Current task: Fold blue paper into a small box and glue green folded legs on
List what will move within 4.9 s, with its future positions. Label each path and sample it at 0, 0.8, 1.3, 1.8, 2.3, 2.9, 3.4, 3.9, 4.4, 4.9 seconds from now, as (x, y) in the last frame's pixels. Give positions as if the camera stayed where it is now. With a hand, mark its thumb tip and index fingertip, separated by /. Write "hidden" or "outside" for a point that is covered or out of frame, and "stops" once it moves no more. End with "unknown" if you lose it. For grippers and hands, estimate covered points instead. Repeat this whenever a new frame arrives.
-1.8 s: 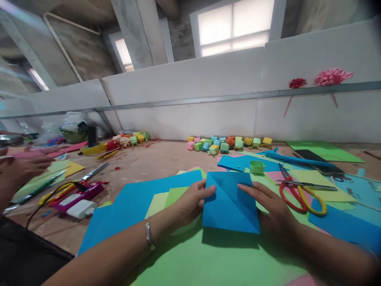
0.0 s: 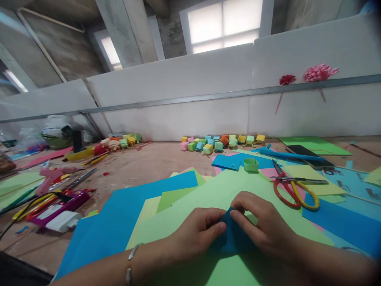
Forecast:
square blue paper sheet: (233, 236) (238, 209) (239, 203) (238, 207) (240, 220) (250, 224) (242, 220) (237, 222) (246, 223) (259, 224)
left hand: (236, 225)/(223, 235) (220, 214)/(213, 223) (218, 203)/(216, 215) (217, 211)/(217, 213) (217, 225)/(225, 222) (232, 229)/(244, 229) (229, 248)/(243, 235) (209, 243)/(215, 235) (234, 231)/(237, 239) (249, 233)/(261, 238)
right hand: (234, 209)/(235, 217) (241, 187)/(243, 193) (247, 185)/(248, 191) (241, 186)/(243, 192) (238, 200)/(239, 204) stops

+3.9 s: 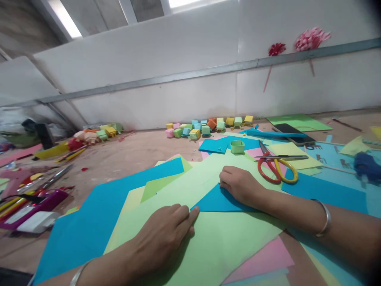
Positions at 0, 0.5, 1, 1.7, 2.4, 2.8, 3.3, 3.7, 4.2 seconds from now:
square blue paper sheet: (221, 202) (229, 202) (241, 201) (241, 198) (231, 193) (222, 198) (227, 189) (215, 174) (209, 173)
left hand: (193, 224)/(199, 216) (217, 211)/(221, 217) (232, 211)/(243, 213) (226, 207)/(253, 210) (233, 214)/(248, 206) (200, 218)/(216, 204) (213, 181)/(212, 177) (209, 174)/(210, 179) (198, 167)/(204, 174)
right hand: (223, 182)/(225, 186) (223, 181)/(224, 186) (223, 183)/(226, 185) (223, 183)/(226, 186) (224, 183)/(226, 186) (222, 183)/(225, 185) (225, 168)/(227, 172) (226, 167)/(223, 163) (226, 172)/(219, 170)

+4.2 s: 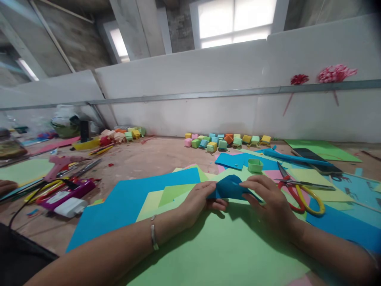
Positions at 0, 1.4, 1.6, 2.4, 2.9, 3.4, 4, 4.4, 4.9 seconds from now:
square blue paper sheet: (229, 188) (237, 197) (238, 193) (236, 197) (236, 203) (233, 211) (235, 212) (235, 212) (239, 213)
left hand: (218, 181)/(223, 189) (212, 188)/(223, 189) (227, 206)/(229, 185) (219, 191)/(224, 193) (217, 194)/(222, 192) (214, 201)/(223, 199) (217, 205)/(231, 207) (229, 197)/(232, 200) (235, 219)/(235, 201)
right hand: (247, 190)/(240, 187) (251, 187)/(251, 185) (252, 187)/(250, 183) (247, 187)/(248, 192) (246, 186)/(247, 196) (243, 196)/(246, 202) stops

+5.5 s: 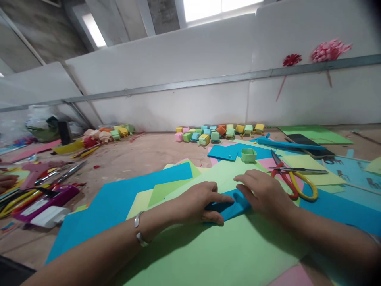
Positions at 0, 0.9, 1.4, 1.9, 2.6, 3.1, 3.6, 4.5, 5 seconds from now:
square blue paper sheet: (232, 207) (230, 207) (226, 205) (227, 204) (238, 189) (230, 220) (231, 216) (223, 185) (227, 180)
left hand: (226, 225)/(233, 203) (227, 224)/(236, 204) (201, 231)/(199, 240) (214, 209)/(207, 192) (231, 198)/(216, 202) (226, 217)/(254, 210) (228, 275)/(256, 207) (217, 179)/(218, 173) (213, 172)/(217, 174)
right hand: (239, 187)/(236, 188) (255, 225)/(241, 210) (255, 232)/(239, 211) (254, 229)/(237, 209) (240, 202)/(235, 203) (253, 245)/(236, 237) unknown

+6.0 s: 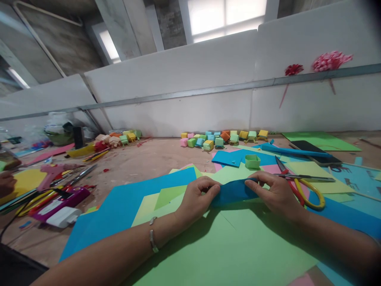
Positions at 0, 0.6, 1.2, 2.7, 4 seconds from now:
square blue paper sheet: (235, 192) (235, 197) (234, 204) (240, 205) (237, 205)
left hand: (219, 186)/(223, 189) (217, 185)/(223, 187) (216, 194)/(221, 197) (237, 208)/(227, 196) (229, 224)/(239, 197)
right hand: (246, 180)/(247, 185) (247, 181)/(246, 187) (243, 189)/(247, 195) (244, 191)/(249, 196) (262, 233)/(267, 242)

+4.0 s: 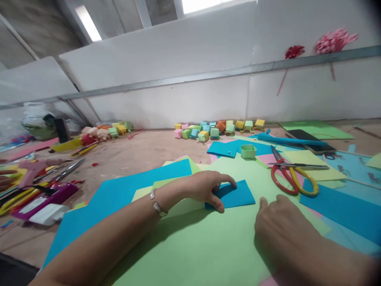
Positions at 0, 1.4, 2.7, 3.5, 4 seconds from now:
square blue paper sheet: (232, 195) (230, 193) (226, 195) (217, 195) (217, 195)
left hand: (224, 214)/(234, 188) (210, 174)/(219, 180) (215, 210)/(215, 209) (217, 226)/(208, 234) (217, 228)/(211, 234)
right hand: (256, 221)/(261, 229) (249, 227)/(233, 206) (238, 212)/(238, 223) (231, 199)/(238, 207) (230, 198)/(236, 206)

